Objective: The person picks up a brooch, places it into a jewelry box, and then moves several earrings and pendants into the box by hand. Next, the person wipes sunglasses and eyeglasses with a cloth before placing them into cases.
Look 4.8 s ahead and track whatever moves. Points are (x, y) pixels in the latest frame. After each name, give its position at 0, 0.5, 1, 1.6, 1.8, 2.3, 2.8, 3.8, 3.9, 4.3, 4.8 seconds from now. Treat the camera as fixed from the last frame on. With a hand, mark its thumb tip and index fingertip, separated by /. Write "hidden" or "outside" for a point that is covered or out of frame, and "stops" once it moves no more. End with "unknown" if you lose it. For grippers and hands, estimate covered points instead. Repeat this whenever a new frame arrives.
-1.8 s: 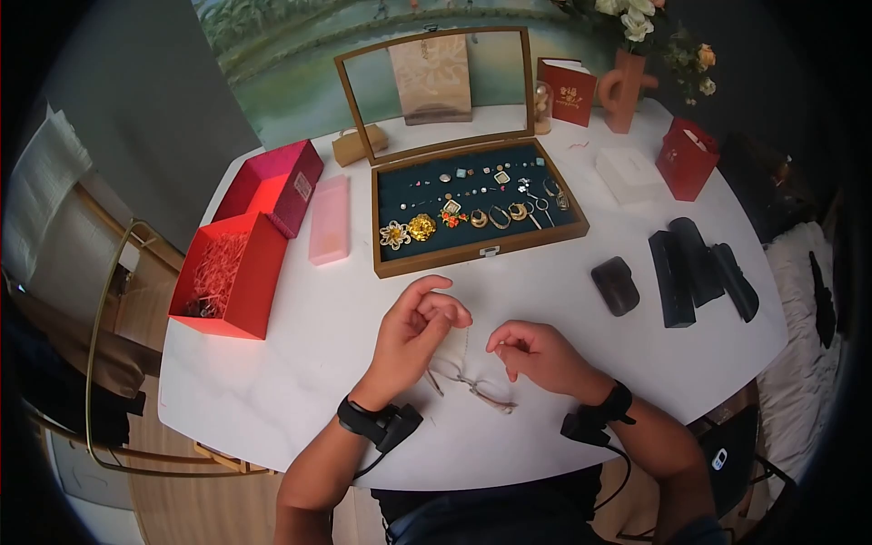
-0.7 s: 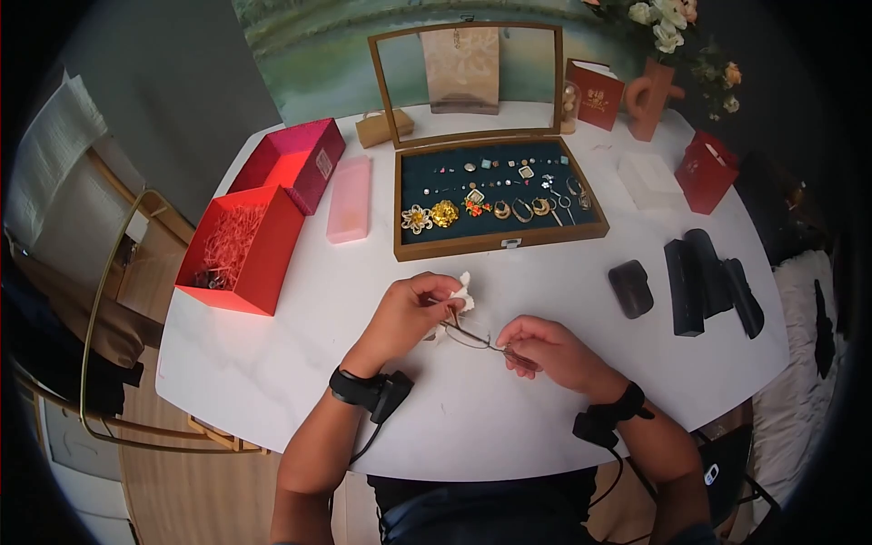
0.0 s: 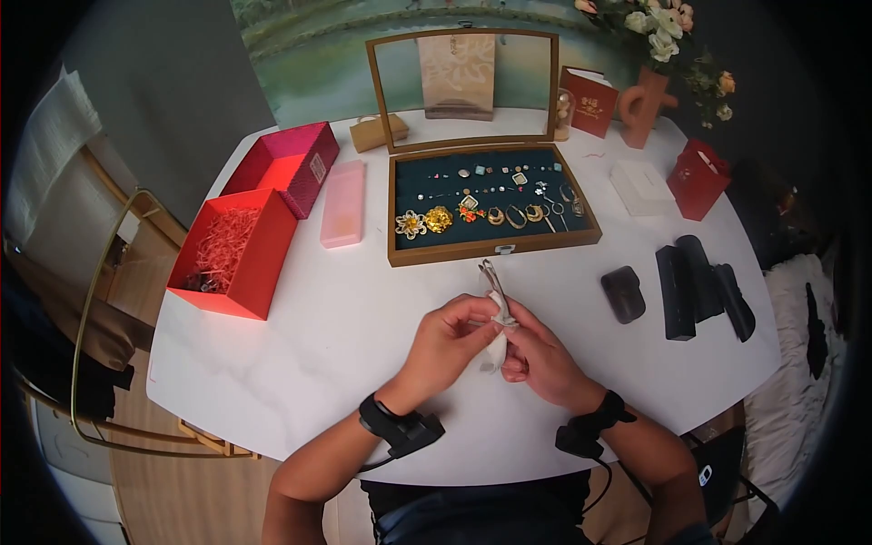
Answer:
thin metal-framed eyeglasses: (496, 296) (506, 297) (495, 338) (516, 350) (515, 355) (530, 357) (523, 353) (492, 396) (490, 397) (498, 363) (500, 339)
white cleaning cloth: (499, 337) (530, 344) (488, 311) (480, 351) (488, 334) (489, 376) (504, 342) (529, 366) (527, 363) (405, 298) (405, 298)
left hand: (496, 326)/(498, 312) (517, 361)/(526, 347) (477, 327)/(482, 314) (481, 349)/(485, 346) (484, 342)/(487, 339) (491, 372)/(495, 371) (499, 351)/(499, 345) (521, 373)/(530, 358) (520, 370)/(530, 355) (401, 322)/(411, 267) (478, 342)/(484, 328)
right hand: (509, 323)/(488, 298) (524, 309)/(498, 294) (499, 352)/(497, 334) (547, 302)/(533, 302) (551, 298)/(538, 300) (557, 294)/(545, 297) (555, 309)/(542, 300) (518, 318)/(509, 324) (515, 322)/(504, 332) (538, 299)/(521, 312) (528, 328)/(513, 302)

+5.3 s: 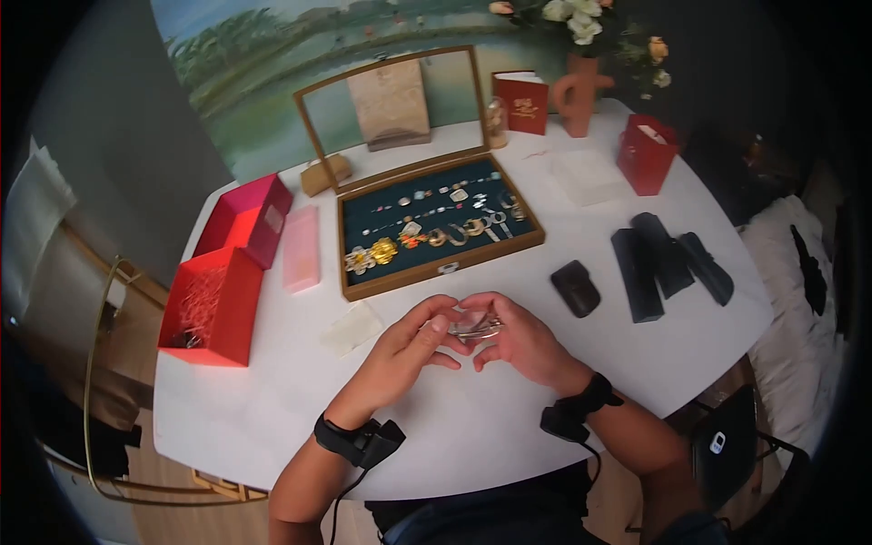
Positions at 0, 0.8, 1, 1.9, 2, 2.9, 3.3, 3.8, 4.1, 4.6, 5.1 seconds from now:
thin metal-framed eyeglasses: (473, 327) (589, 225) (569, 239) hidden hidden hidden hidden hidden hidden hidden hidden
small dark brown glasses case: (575, 289) (580, 291) (561, 299) (515, 285) (509, 282) (514, 305) (506, 315) (502, 317) (502, 313) (598, 248) (598, 254)
left hand: (437, 313)/(460, 305) (573, 287)/(570, 254) (548, 272)/(547, 258) (517, 259)/(508, 254) (506, 252)/(500, 254) (504, 309)/(505, 288) (491, 300)/(498, 294) (485, 304)/(492, 296) (483, 307)/(485, 292) (419, 528)/(393, 517) (351, 481)/(358, 473)
right hand: (488, 307)/(463, 306) (607, 222)/(599, 215) (583, 234)/(580, 226) (525, 295)/(531, 258) (521, 299)/(532, 250) (508, 329)/(501, 305) (504, 320)/(498, 294) (503, 319)/(494, 296) (501, 317)/(493, 292) (592, 258)/(607, 224) (539, 269)/(537, 244)

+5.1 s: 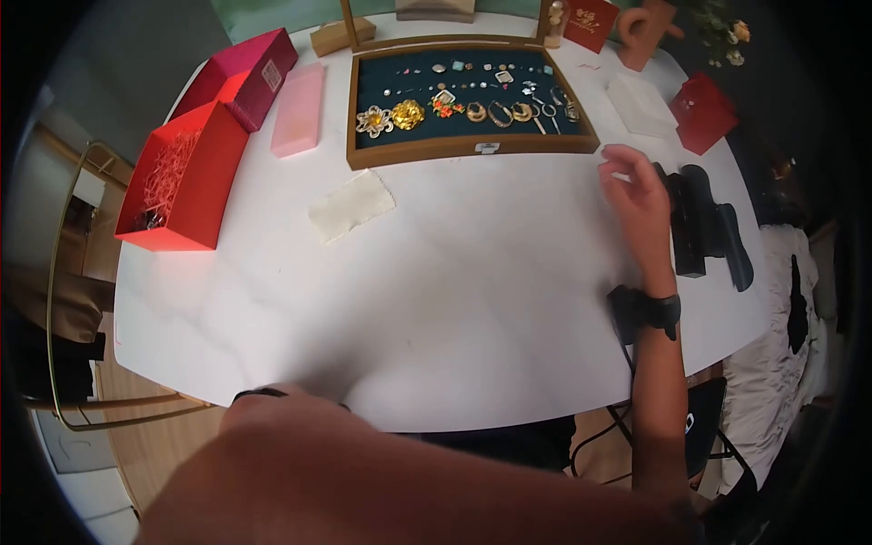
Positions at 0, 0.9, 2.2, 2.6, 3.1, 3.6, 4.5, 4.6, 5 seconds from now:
white cleaning cloth: (350, 206) (373, 199) (304, 201) stops
round gold flower brooch: (407, 114) (407, 114) (407, 114) (407, 114) (407, 114) (407, 114) (387, 116) (390, 117) (374, 102)
left hand: (392, 480)/(395, 453) (362, 216)/(363, 191) (352, 191)/(358, 191) (349, 192)/(355, 194) (347, 188)/(353, 192) (316, 172)/(323, 171) (294, 154)/(300, 148) stops
right hand: (605, 176)/(607, 148) (574, 193)/(559, 188) (572, 197)/(557, 194) (570, 198)/(555, 196) (570, 197)/(555, 197) (568, 199)/(554, 198) (405, 132)/(390, 106) (408, 131)/(396, 109) (398, 116)/(393, 96)

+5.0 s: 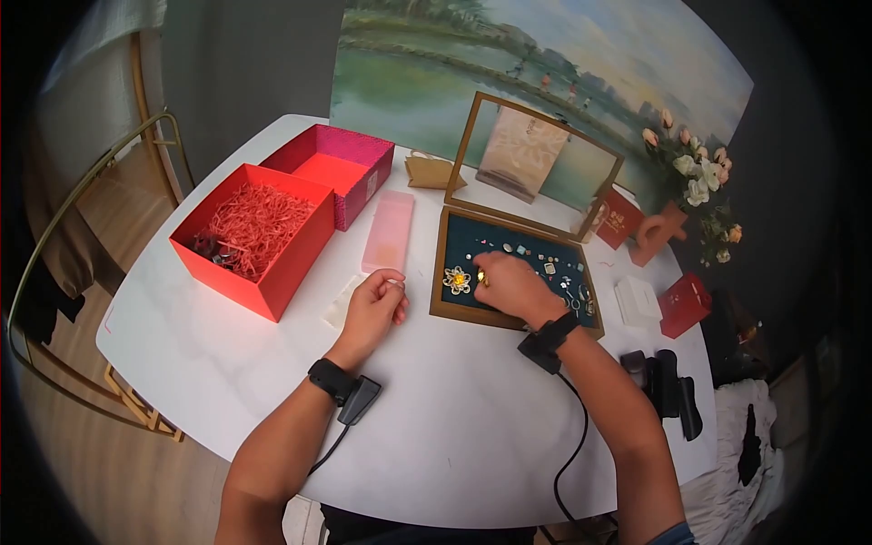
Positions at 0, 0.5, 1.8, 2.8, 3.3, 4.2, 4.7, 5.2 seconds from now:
round gold flower brooch: (482, 277) (412, 382) (386, 385) stops
open-petal flower brooch: (456, 279) (456, 279) (463, 260) (423, 401) (423, 401) (415, 413) stops
orange floral spray brooch: (511, 288) (511, 288) hidden (507, 281) (483, 313) hidden hidden (460, 423)
right hand: (484, 287)/(483, 268) (424, 382)/(415, 366) (462, 279)/(461, 253) (510, 290)/(506, 270) (489, 330)/(485, 310) (438, 430)/(426, 406) (429, 404)/(419, 377) (533, 305)/(528, 286)

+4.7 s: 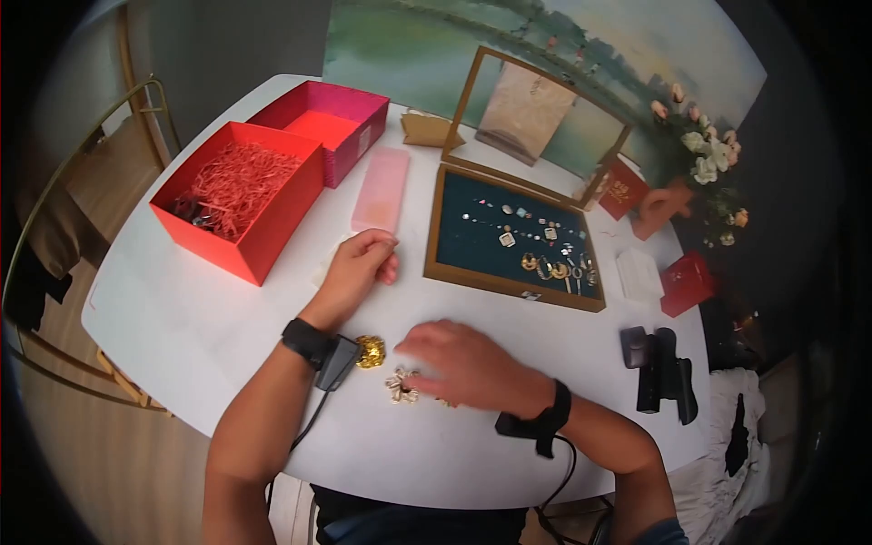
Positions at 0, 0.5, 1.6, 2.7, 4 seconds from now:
gold crescent hoop earring: (529, 262) (531, 259) (410, 336) stops
oval hoop earring: (544, 268) hidden (542, 263) (456, 351) (456, 351)
gold crescent hoop earring: (560, 270) hidden hidden (560, 268) (484, 360)
right hand: (420, 375)/(410, 345) (534, 271)/(528, 250) (544, 276)/(546, 258) (566, 279)/(562, 263) (568, 275)/(572, 261)

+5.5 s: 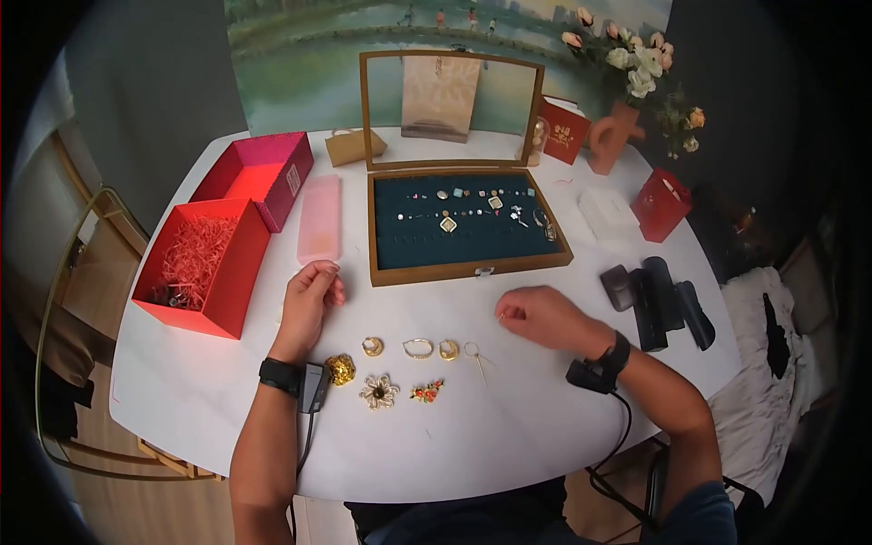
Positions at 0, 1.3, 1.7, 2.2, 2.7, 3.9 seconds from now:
oval hoop earring: (540, 217) (540, 217) (536, 219) (537, 315) stops
silver star drop earring: (518, 215) (518, 215) (518, 215) (518, 215) (515, 214) (555, 310)
right hand: (509, 320)/(507, 315) (533, 317)/(529, 302) (535, 221)/(542, 219) (544, 313)/(551, 310) (519, 221)/(527, 219) (498, 216)/(503, 208)

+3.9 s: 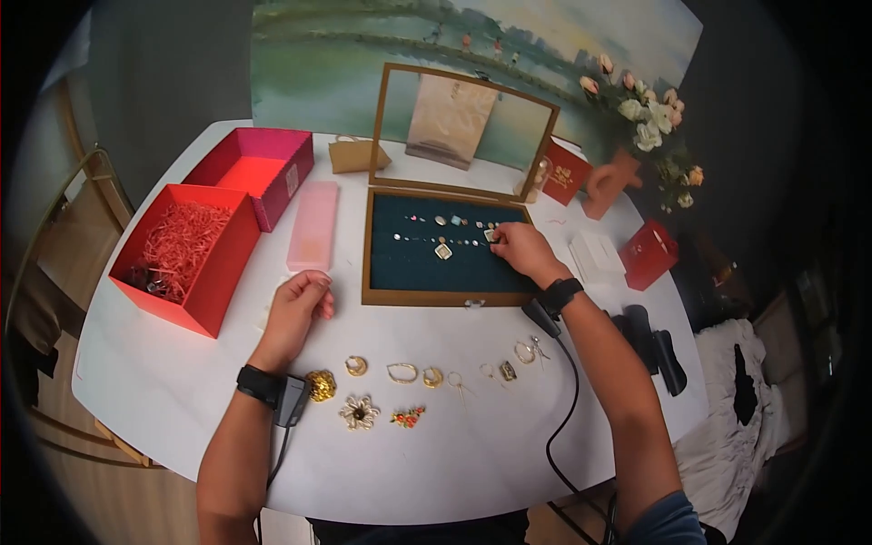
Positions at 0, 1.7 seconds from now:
right hand: (494, 250)/(500, 242) (476, 245)/(478, 240)

